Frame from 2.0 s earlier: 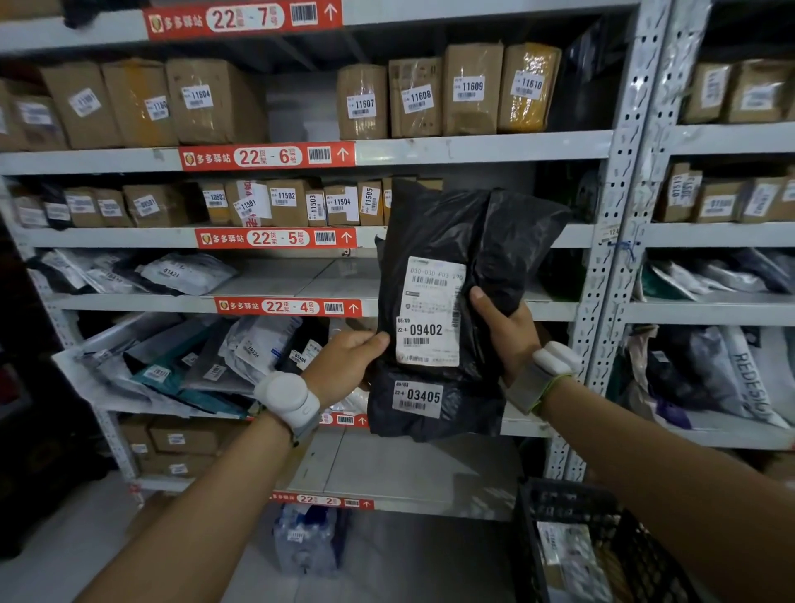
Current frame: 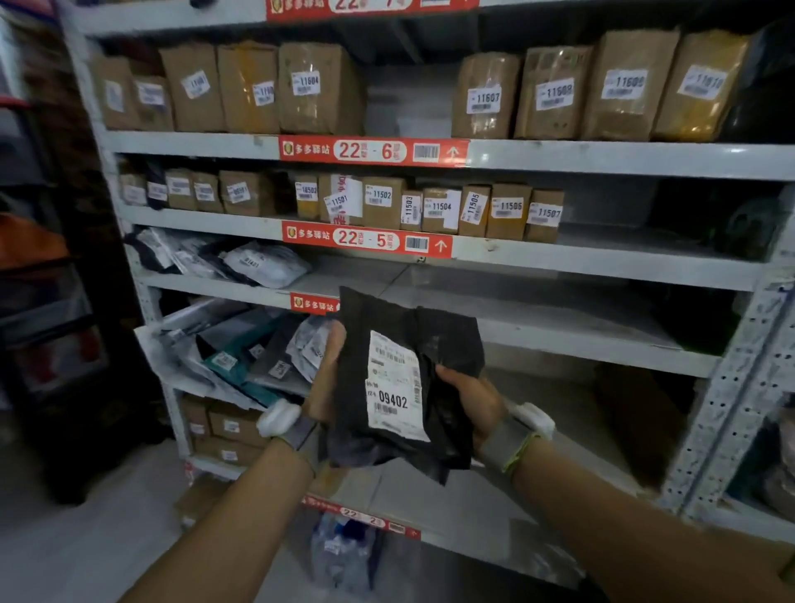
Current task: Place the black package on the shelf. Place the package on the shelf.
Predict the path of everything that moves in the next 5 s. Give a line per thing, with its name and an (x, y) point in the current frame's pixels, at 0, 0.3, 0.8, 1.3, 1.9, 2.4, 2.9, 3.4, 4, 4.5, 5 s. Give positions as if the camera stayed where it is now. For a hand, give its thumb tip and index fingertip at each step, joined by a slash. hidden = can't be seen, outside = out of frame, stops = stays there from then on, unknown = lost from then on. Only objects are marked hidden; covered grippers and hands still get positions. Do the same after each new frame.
black plastic mailer bags (09402, 03405): (405, 385) (355, 327) (325, 294) (286, 268) (263, 265) (263, 265) (271, 266) (298, 267) (298, 267) (298, 267) hidden
left hand: (348, 313)/(370, 332) (327, 303)/(340, 310) (296, 272)/(306, 274) (252, 245)/(259, 247) (225, 242)/(228, 248) (238, 258)/(238, 280) (261, 281)/(263, 286) (314, 352)/(322, 330) (370, 430)/(377, 398) (413, 521)/(413, 509) (553, 593)/(545, 572)
right hand: (423, 366)/(428, 369) (381, 301)/(389, 310) (353, 281)/(371, 289) (321, 264)/(349, 259) (273, 259)/(291, 245) (288, 268)/(303, 260) (287, 272)/(301, 259) (335, 330)/(340, 321) (419, 442)/(415, 406) (489, 562)/(486, 511) outside

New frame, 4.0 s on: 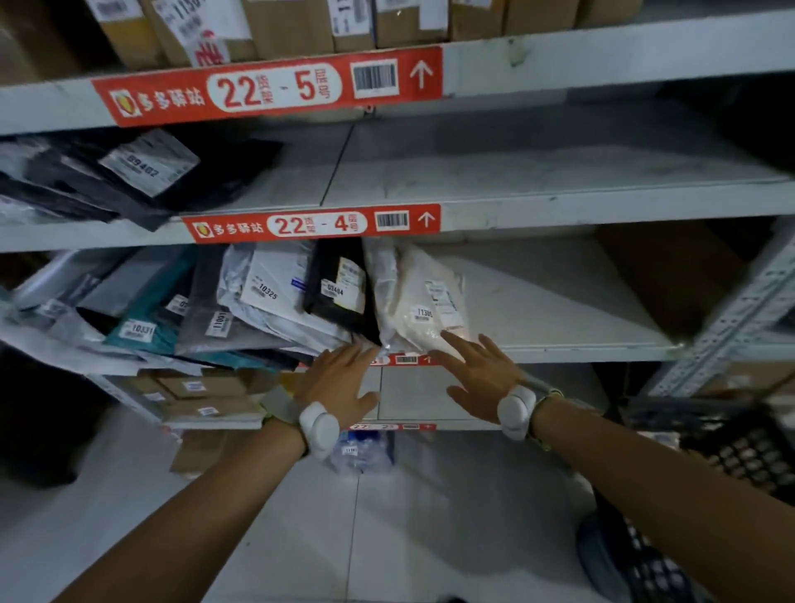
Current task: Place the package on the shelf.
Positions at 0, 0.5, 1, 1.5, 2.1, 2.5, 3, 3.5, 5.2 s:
flat brown package with white pouch (08409, 11403): hidden (674, 466) (674, 466) (674, 466) (658, 469) (660, 472) (660, 475) (709, 446) (660, 499)
left hand: (379, 392)/(374, 342) (473, 504)/(464, 479) (652, 530)/(630, 500) (709, 472)/(663, 433) (659, 465)/(639, 435) (655, 467)/(642, 438) (652, 467)/(641, 440) (662, 471)/(640, 448) (657, 479)/(633, 475)
right hand: (446, 387)/(429, 342) (571, 517)/(551, 453) (774, 589)/(752, 526) (776, 535)/(761, 502) (658, 443)/(682, 450) (686, 477)/(700, 473) (673, 471)/(685, 483) (716, 441)/(723, 431) (672, 511)/(672, 501)

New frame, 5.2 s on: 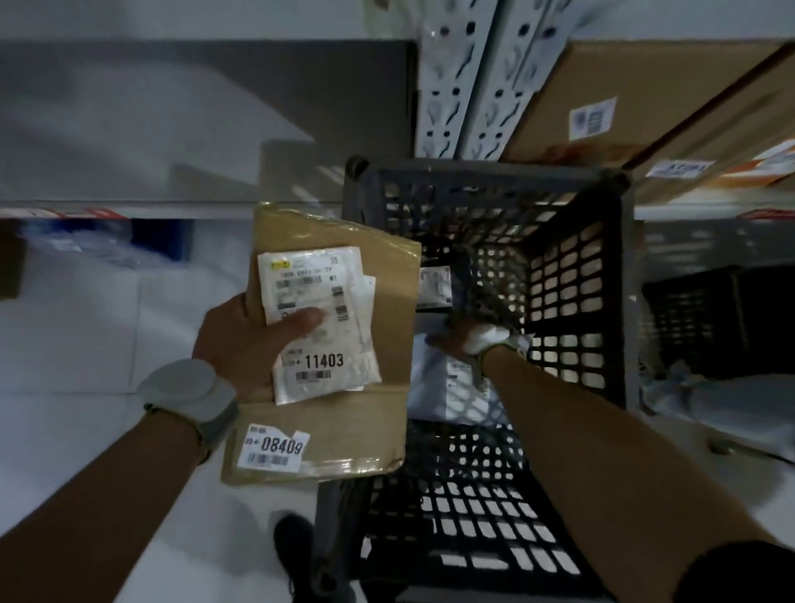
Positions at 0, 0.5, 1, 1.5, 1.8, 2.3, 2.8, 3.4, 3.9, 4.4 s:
flat brown package with white pouch (08409, 11403): (328, 346) (319, 322) (317, 315) (198, 383) outside hidden hidden hidden hidden hidden
dark mailer with white pouch (10401, 11402): (441, 292) (443, 274) (432, 261) hidden hidden hidden hidden hidden hidden hidden
left hand: (320, 317)/(306, 304) (303, 300)/(288, 290) (300, 291)/(287, 281) (187, 319)/(180, 300) unknown
right hand: (422, 336)/(446, 316) (441, 309)/(465, 304) (418, 314)/(442, 299) (514, 323)/(557, 310) unknown

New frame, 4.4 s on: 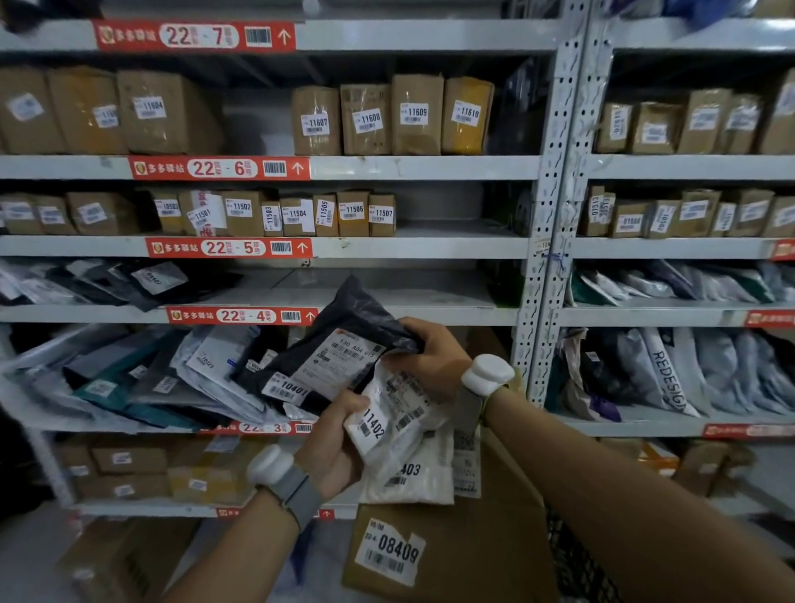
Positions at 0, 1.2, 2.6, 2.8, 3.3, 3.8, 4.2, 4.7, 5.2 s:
flat brown package with white pouch (08409, 11403): (441, 512) (316, 413) (242, 321) (227, 315) (168, 315) (197, 306) (176, 288) (177, 288) (151, 282)
dark mailer with white pouch (10401, 11402): (338, 363) (299, 360) (235, 293) (217, 290) (173, 291) (221, 285) (222, 283) (220, 286) (195, 284)
left hand: (380, 401)/(402, 399) (284, 334)/(281, 355) (228, 273)/(225, 287) (202, 267)/(205, 278) (146, 264)/(153, 270) (180, 271)/(156, 275) (171, 281)/(155, 280) (153, 283)/(154, 280) (149, 280)/(149, 277)
right hand: (384, 357)/(381, 336) (310, 308)/(319, 308) (245, 278)/(259, 287) (236, 277)/(249, 277) (192, 268)/(213, 273) (266, 287)/(263, 277) (226, 275)/(241, 264) (222, 281)/(241, 267) (190, 277)/(212, 263)

